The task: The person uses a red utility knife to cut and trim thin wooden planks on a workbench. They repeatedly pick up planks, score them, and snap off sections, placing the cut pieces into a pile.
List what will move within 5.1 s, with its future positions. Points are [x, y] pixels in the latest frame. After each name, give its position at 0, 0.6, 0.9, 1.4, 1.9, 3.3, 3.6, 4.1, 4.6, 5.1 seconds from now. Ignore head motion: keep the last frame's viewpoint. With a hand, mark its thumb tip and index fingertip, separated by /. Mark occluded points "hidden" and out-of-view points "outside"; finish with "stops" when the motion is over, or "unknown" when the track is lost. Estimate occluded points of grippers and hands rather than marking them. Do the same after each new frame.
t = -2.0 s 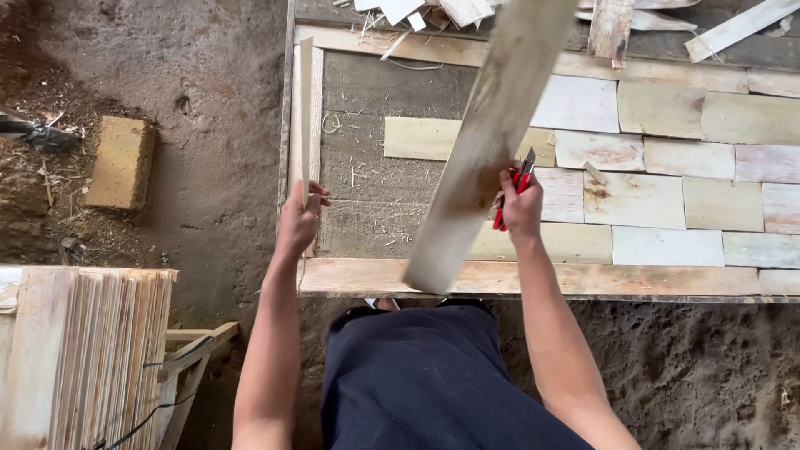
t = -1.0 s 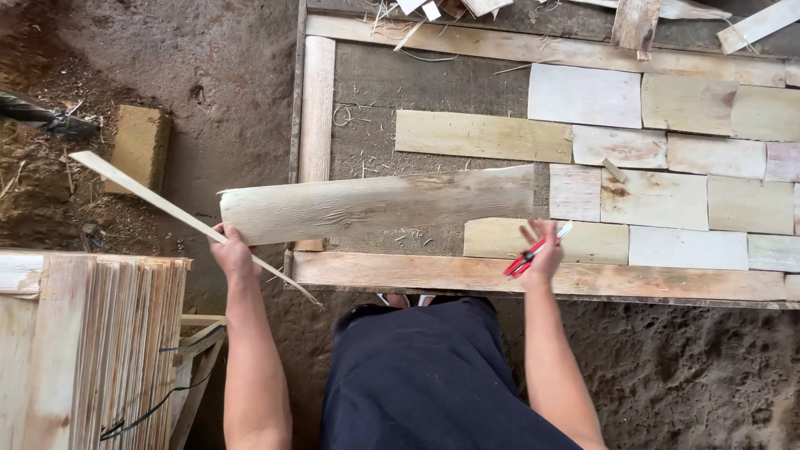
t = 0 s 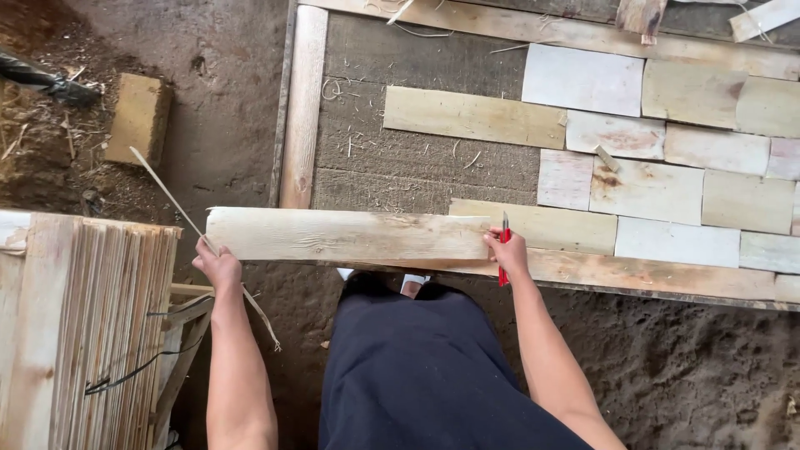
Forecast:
red utility knife: [504, 247] [464, 232] [461, 235] [461, 235] [462, 236] [413, 223] [412, 222] [414, 221] [397, 211] [326, 217]
wide wooden veneer plank: [349, 235] [311, 206] [311, 205] [312, 206] [313, 206] [313, 204] [314, 203] [316, 204] [312, 205] [307, 202]
narrow wooden strip: [204, 240] [173, 205] [176, 203] [179, 205] [180, 204] [182, 200] [179, 167] [299, 189] [284, 179] [281, 177]
left hand: [225, 248]/[206, 238] [189, 211]/[174, 203] [190, 208]/[176, 199] [192, 209]/[178, 200] [193, 209]/[180, 199] [196, 205]/[182, 193] [189, 195]/[199, 188] [308, 201]/[299, 183] [297, 196]/[280, 175] [296, 195]/[275, 175]
right hand: [483, 237]/[491, 231] [447, 221]/[451, 213] [445, 226]/[448, 219] [444, 225]/[446, 219] [445, 227]/[448, 221] [402, 229]/[407, 209] [402, 226]/[406, 208] [404, 223]/[411, 210] [389, 217]/[397, 207] [313, 203]/[314, 213]

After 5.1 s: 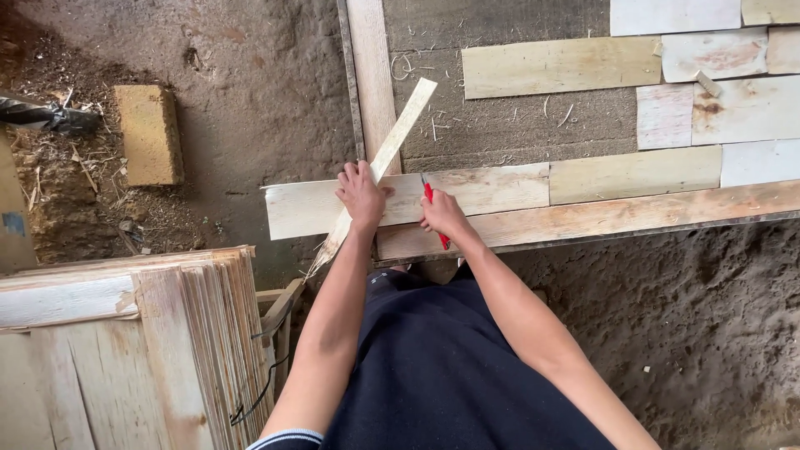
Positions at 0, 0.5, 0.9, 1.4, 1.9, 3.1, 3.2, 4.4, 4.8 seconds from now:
red utility knife: [435, 211] [415, 211] [412, 211] [412, 213] [412, 217] [448, 253] [460, 253] [554, 189] [545, 159]
wide wooden veneer plank: [408, 199] [408, 198] [407, 199] [407, 197] [406, 197] [407, 196] [406, 195] [478, 140] [468, 137]
narrow wooden strip: [374, 177] [372, 177] [373, 177] [373, 173] [374, 173] [375, 170] [372, 168] [436, 124] [421, 122]
left hand: [392, 193]/[368, 176] [391, 192]/[366, 174] [391, 191]/[365, 171] [390, 188]/[366, 173] [391, 188]/[366, 174] [385, 186]/[366, 173] [380, 181]/[365, 174] [455, 122]/[437, 116] [441, 119]/[424, 114]
right hand: [419, 199]/[418, 209] [404, 195]/[408, 201] [396, 199]/[401, 207] [398, 197]/[402, 207] [403, 202]/[403, 215] [431, 240]/[432, 251] [444, 238]/[443, 249] [538, 177]/[533, 183] [529, 155]/[526, 159]

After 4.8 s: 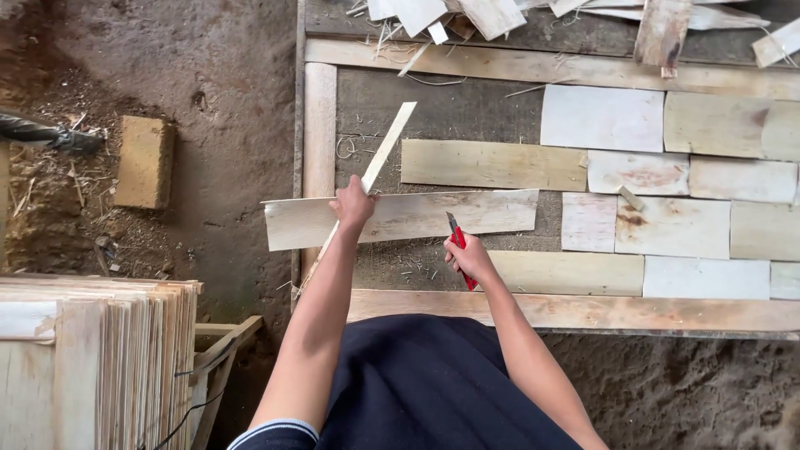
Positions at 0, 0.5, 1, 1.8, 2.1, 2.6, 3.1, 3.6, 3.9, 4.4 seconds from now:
red utility knife: [461, 250] [435, 235] [398, 259] [394, 260] [402, 265] stops
narrow wooden strip: [359, 198] [358, 188] [367, 210] [371, 222] [371, 232] [378, 232] stops
left hand: [377, 198]/[362, 191] [371, 204]/[359, 193] [363, 197]/[367, 198] [380, 214]/[370, 208] [369, 228]/[355, 208] [383, 244]/[376, 209] stops
right hand: [446, 244]/[445, 247] [418, 232]/[419, 232] [373, 260]/[386, 257] [378, 272]/[389, 266] [381, 268]/[387, 258] stops

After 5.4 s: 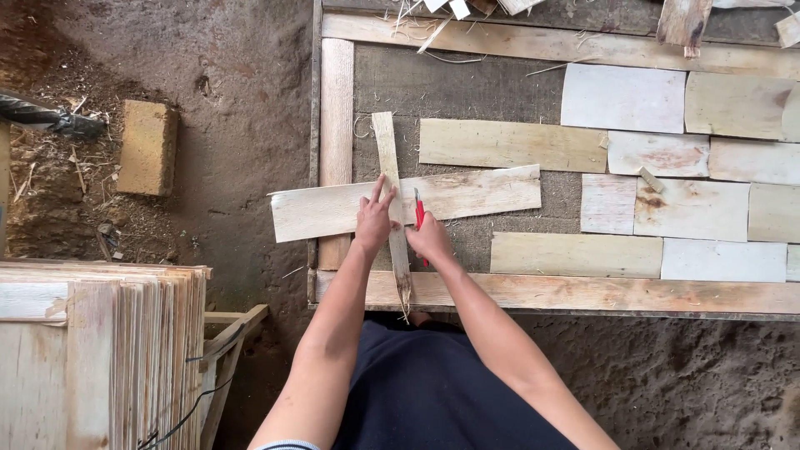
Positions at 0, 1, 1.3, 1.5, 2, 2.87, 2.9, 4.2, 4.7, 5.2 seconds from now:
red utility knife: [420, 224] [420, 231] [420, 232] [418, 231] [418, 229] [409, 203] [409, 203] [419, 234] [408, 197] [405, 197]
right hand: [408, 230]/[415, 229] [400, 249]/[414, 243] [399, 250]/[413, 243] [402, 248]/[413, 242] [408, 246]/[414, 241] [404, 212]/[408, 216] [403, 211]/[407, 216] [415, 233]/[416, 242] [405, 208]/[408, 212] [401, 206]/[406, 209]

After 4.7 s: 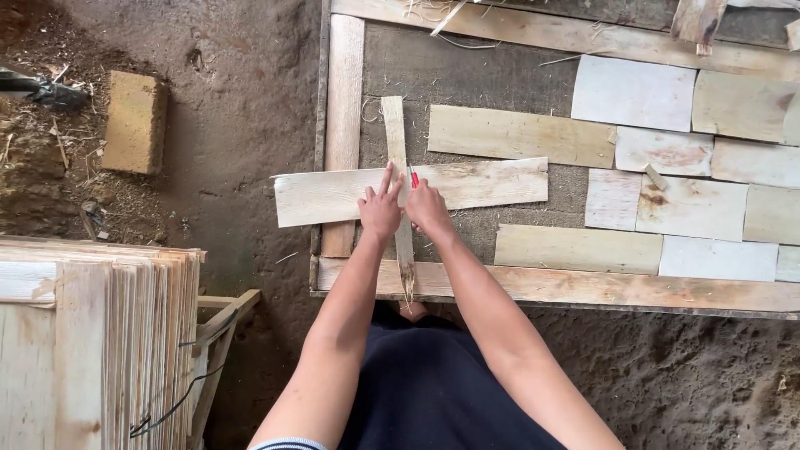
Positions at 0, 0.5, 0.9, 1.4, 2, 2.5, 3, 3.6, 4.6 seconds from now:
red utility knife: [416, 185] [412, 184] [415, 216] [420, 219] [416, 180] [410, 178] [412, 193] [415, 212] [457, 220]
narrow wooden strip: [400, 199] [401, 201] [401, 198] [400, 195] [402, 201] [401, 201] [400, 202] [399, 199] [421, 169]
left hand: [402, 211]/[400, 176] [393, 208]/[402, 178] [402, 210]/[402, 177] [402, 209]/[401, 174] [403, 210]/[401, 176] [392, 206]/[402, 177] [397, 207]/[402, 178] [405, 210]/[402, 176] [401, 209]/[387, 167]
right hand: [414, 196]/[415, 200] [408, 194]/[412, 197] [410, 227]/[414, 228] [418, 229]/[419, 232] [414, 190]/[417, 194] [401, 191]/[408, 194] [406, 205]/[415, 206] [410, 221]/[416, 227] [442, 237]/[454, 228]

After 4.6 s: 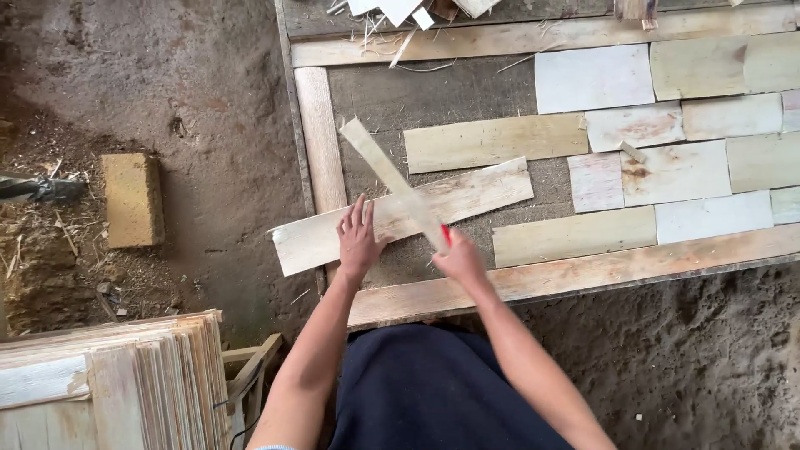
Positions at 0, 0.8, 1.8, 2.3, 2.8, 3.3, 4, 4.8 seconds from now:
red utility knife: [448, 238] [448, 188] [502, 203] [507, 202] [514, 201] [523, 204] [502, 235] [534, 196]
wide wooden veneer plank: [404, 214] [407, 215] [455, 189] [461, 189] [470, 183] [474, 188] [480, 208] [491, 190]
narrow wooden strip: [405, 194] [454, 87] stops
left hand: [393, 238]/[371, 201] [401, 250]/[390, 193] [452, 234]/[435, 172] [456, 233]/[440, 172] [461, 227]/[452, 168] [473, 227]/[455, 166] [516, 250]/[477, 168] [445, 217]/[461, 213]
right hand: [437, 257]/[446, 245] [444, 194]/[437, 180] [491, 183]/[491, 191] [497, 184]/[497, 186] [507, 183]/[506, 183] [512, 180]/[510, 182] [488, 209]/[483, 227] [515, 182]/[525, 162]

